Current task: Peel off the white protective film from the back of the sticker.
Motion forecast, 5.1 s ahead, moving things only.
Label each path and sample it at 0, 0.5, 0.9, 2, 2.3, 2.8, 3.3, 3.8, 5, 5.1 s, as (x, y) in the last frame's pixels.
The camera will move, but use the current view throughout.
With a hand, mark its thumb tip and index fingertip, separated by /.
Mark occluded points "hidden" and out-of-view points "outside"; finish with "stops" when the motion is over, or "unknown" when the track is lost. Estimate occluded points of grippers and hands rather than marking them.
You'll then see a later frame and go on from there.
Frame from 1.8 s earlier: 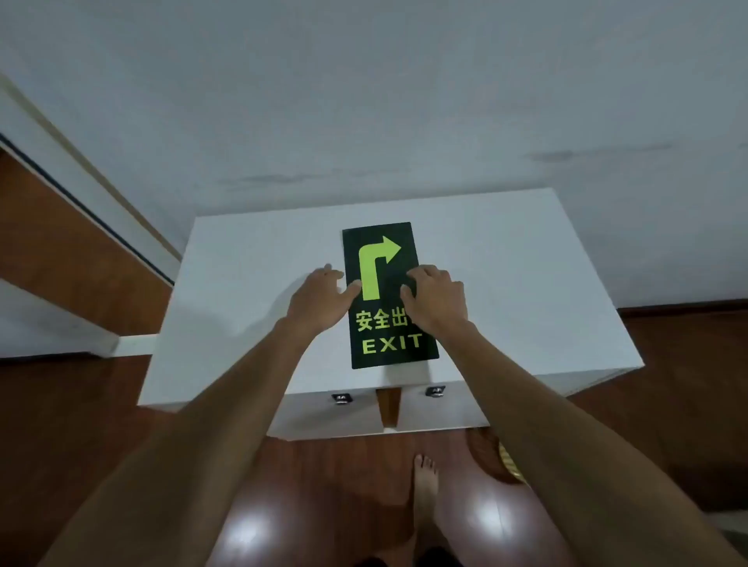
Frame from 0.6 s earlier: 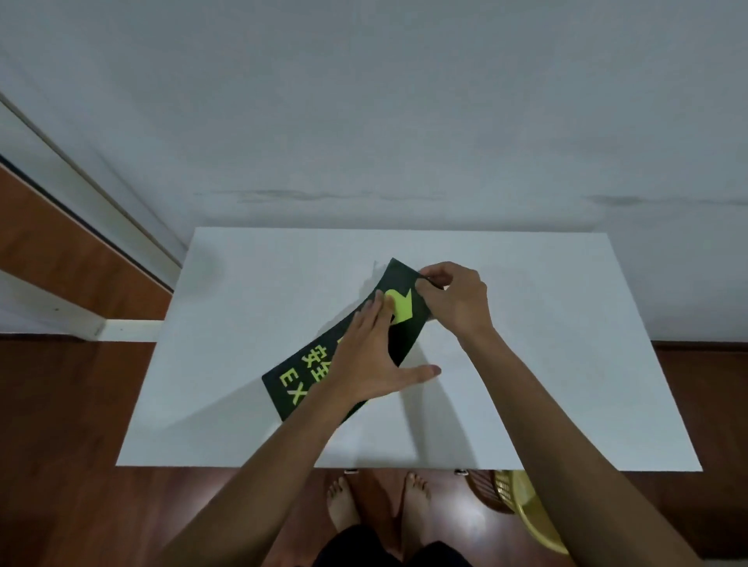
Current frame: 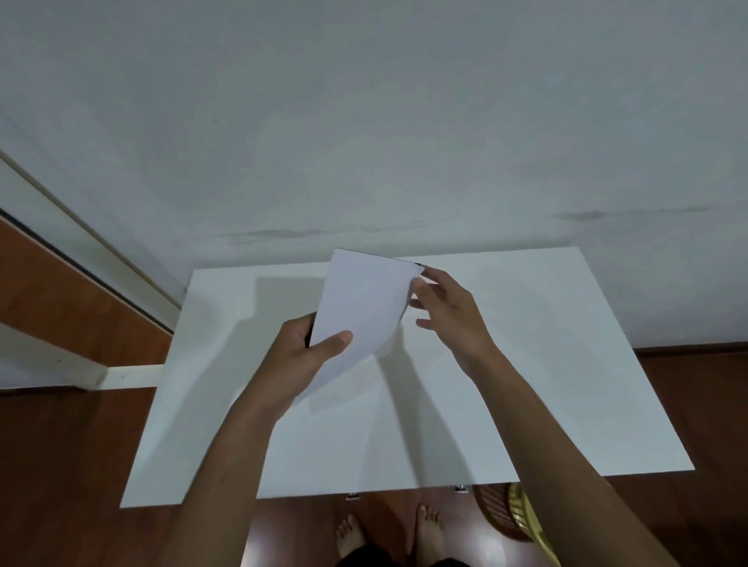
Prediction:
green exit sign sticker: (360, 316) (383, 302) (382, 287) (386, 304) (389, 304) (405, 313) (398, 318) (416, 340) (389, 370) (387, 363)
white protective backing film: (358, 313) (379, 302) (374, 281) (369, 292) (374, 290) (388, 289) (372, 289) (392, 300) (347, 336) (351, 329)
left hand: (348, 331)/(358, 315) (353, 288)/(301, 232) (409, 304)/(414, 286) (386, 311)/(387, 319) (402, 309)/(399, 302) (368, 291)/(375, 306) (336, 277)/(345, 291) (390, 304)/(389, 320) (365, 332)/(368, 336) (357, 326)/(364, 330)
right hand: (418, 281)/(412, 272) (429, 300)/(433, 314) (405, 318)/(418, 307) (419, 321)/(416, 343) (417, 322)/(417, 344) (428, 325)/(427, 350) (432, 336)/(428, 360) (443, 351)/(425, 340) (411, 356)/(407, 373) (411, 351)/(406, 366)

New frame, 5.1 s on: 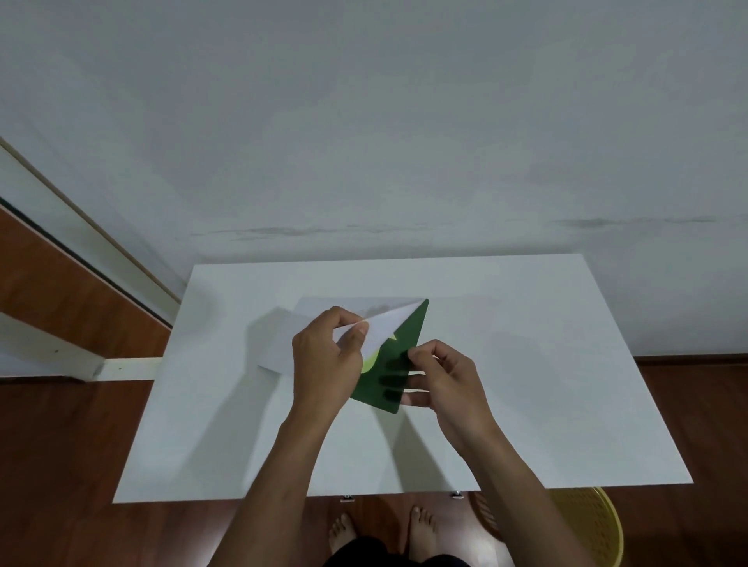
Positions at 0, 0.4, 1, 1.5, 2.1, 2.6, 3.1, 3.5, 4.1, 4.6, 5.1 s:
green exit sign sticker: (386, 366) (391, 349) (398, 345) (409, 340) (418, 347) (428, 349) (445, 340) (525, 348) (493, 324) (416, 323) (421, 327)
white protective backing film: (351, 330) (367, 314) (362, 307) (320, 298) (305, 315) (293, 317) (276, 307) (166, 307) (195, 291) (232, 339) (284, 388)
left hand: (357, 327)/(363, 332) (345, 311)/(350, 315) (327, 301)/(333, 302) (265, 288)/(266, 283) (227, 306)/(225, 300) (209, 311)/(207, 302) (189, 312)/(189, 295) (132, 319)/(138, 320) (159, 289)/(161, 281) (197, 337)/(194, 310) (255, 408)/(258, 406)
right hand: (410, 355)/(405, 369) (421, 351)/(415, 365) (438, 355)/(433, 372) (483, 367)/(476, 383) (512, 361)/(504, 374) (526, 364)/(523, 379) (551, 351)/(544, 364) (618, 361)/(609, 367) (564, 318)/(559, 336) (467, 312)/(460, 337) (480, 323)/(472, 347)

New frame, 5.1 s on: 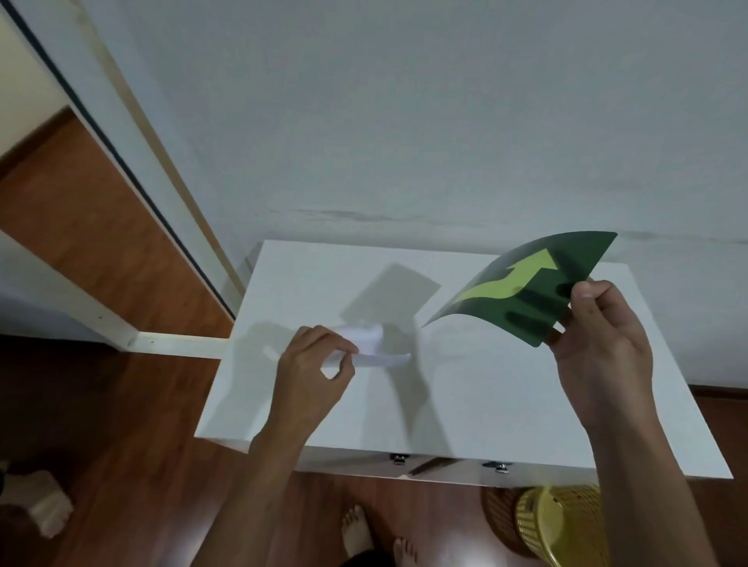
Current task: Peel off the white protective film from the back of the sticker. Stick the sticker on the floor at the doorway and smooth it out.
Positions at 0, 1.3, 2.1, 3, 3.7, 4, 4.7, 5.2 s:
green exit sign sticker: (520, 288) (390, 309) (78, 392) (57, 315) (46, 363) (75, 378) (168, 406) (183, 401)
white protective backing film: (365, 346) (382, 361) (382, 361) hidden hidden hidden hidden hidden
left hand: (344, 357)/(350, 354) (313, 381)/(295, 358) (39, 389)/(41, 391) (12, 304)/(11, 304) (26, 344)/(22, 332) (59, 361)/(50, 357) (158, 392)/(153, 392) (173, 387)/(167, 389)
right hand: (574, 287)/(573, 302) (452, 305)/(446, 333) (166, 352)/(168, 356) (111, 318)/(106, 319) (76, 366)/(71, 367) (104, 376)/(99, 375) (186, 402)/(181, 402) (201, 395)/(196, 397)

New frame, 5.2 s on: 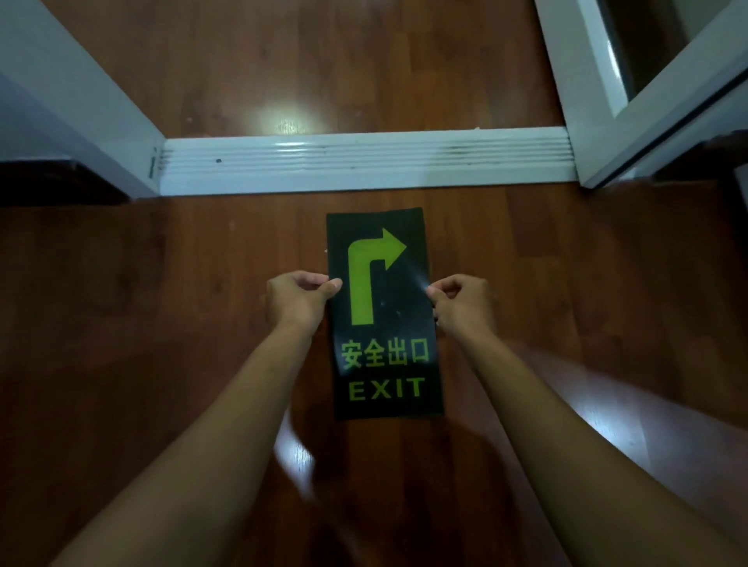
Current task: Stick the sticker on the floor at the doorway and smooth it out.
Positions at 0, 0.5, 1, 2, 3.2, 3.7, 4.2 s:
left hand: (341, 278)/(329, 283) (342, 276)/(329, 283) (339, 275)/(330, 279) (341, 281)/(332, 282) (341, 275)/(322, 278) (360, 263)/(356, 218) (359, 260)/(342, 222)
right hand: (429, 290)/(429, 296) (426, 286)/(424, 295) (430, 291)/(429, 300) (434, 300)/(433, 297) (426, 289)/(426, 296) (391, 263)/(389, 225) (395, 245)/(408, 211)

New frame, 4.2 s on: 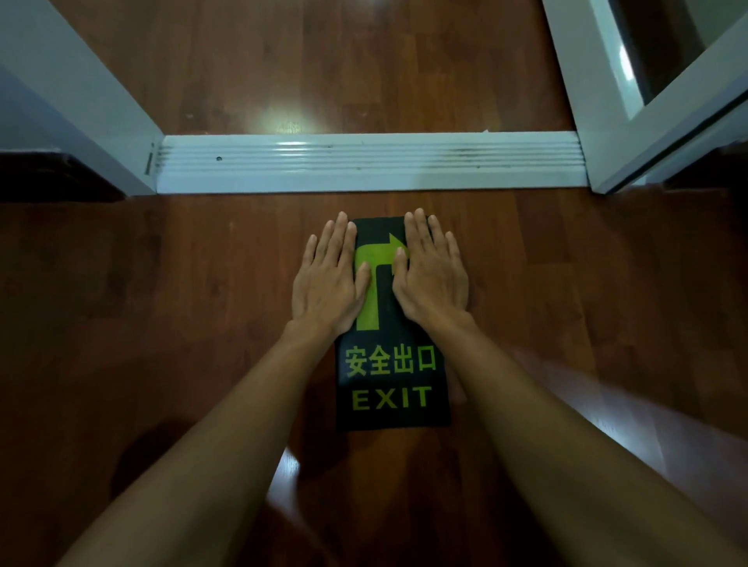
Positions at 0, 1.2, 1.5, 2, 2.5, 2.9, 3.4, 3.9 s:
left hand: (363, 263)/(347, 223) (355, 404)/(339, 360) (355, 405)/(339, 359) (337, 377)/(322, 336) (350, 312)/(333, 272) (353, 351)/(330, 310) (352, 335)/(322, 303) unknown
right hand: (402, 248)/(415, 214) (392, 258)/(410, 215) (378, 263)/(385, 219) (374, 304)/(387, 257) (378, 361)/(396, 312) (387, 360)/(412, 313) (428, 343)/(445, 311) unknown

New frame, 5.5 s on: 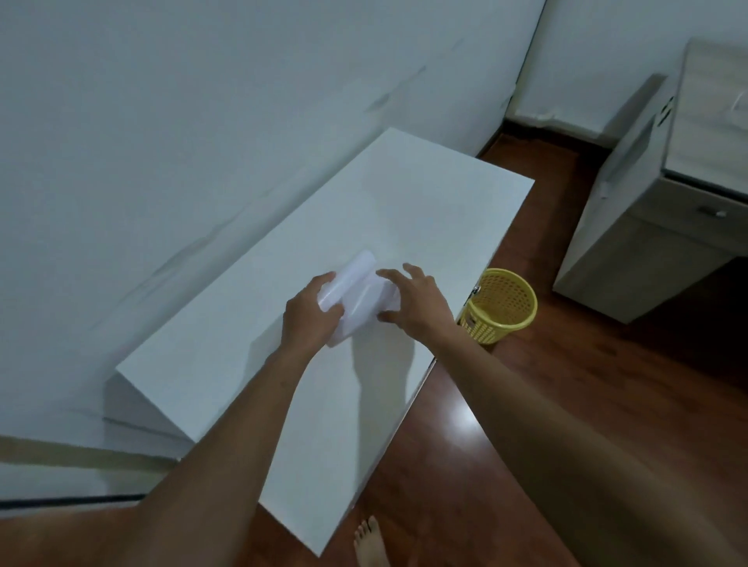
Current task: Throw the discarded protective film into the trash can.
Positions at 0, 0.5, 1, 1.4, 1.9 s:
white protective backing film: (358, 297) (525, 242) (619, 246) (548, 273) (509, 301)
left hand: (338, 308)/(333, 276) (503, 241)/(521, 219) (619, 250)/(610, 232) (545, 278)/(537, 267) (506, 307)/(496, 296)
right hand: (381, 316)/(382, 270) (531, 257)/(544, 216) (621, 258)/(635, 239) (558, 279)/(556, 266) (520, 306)/(513, 293)

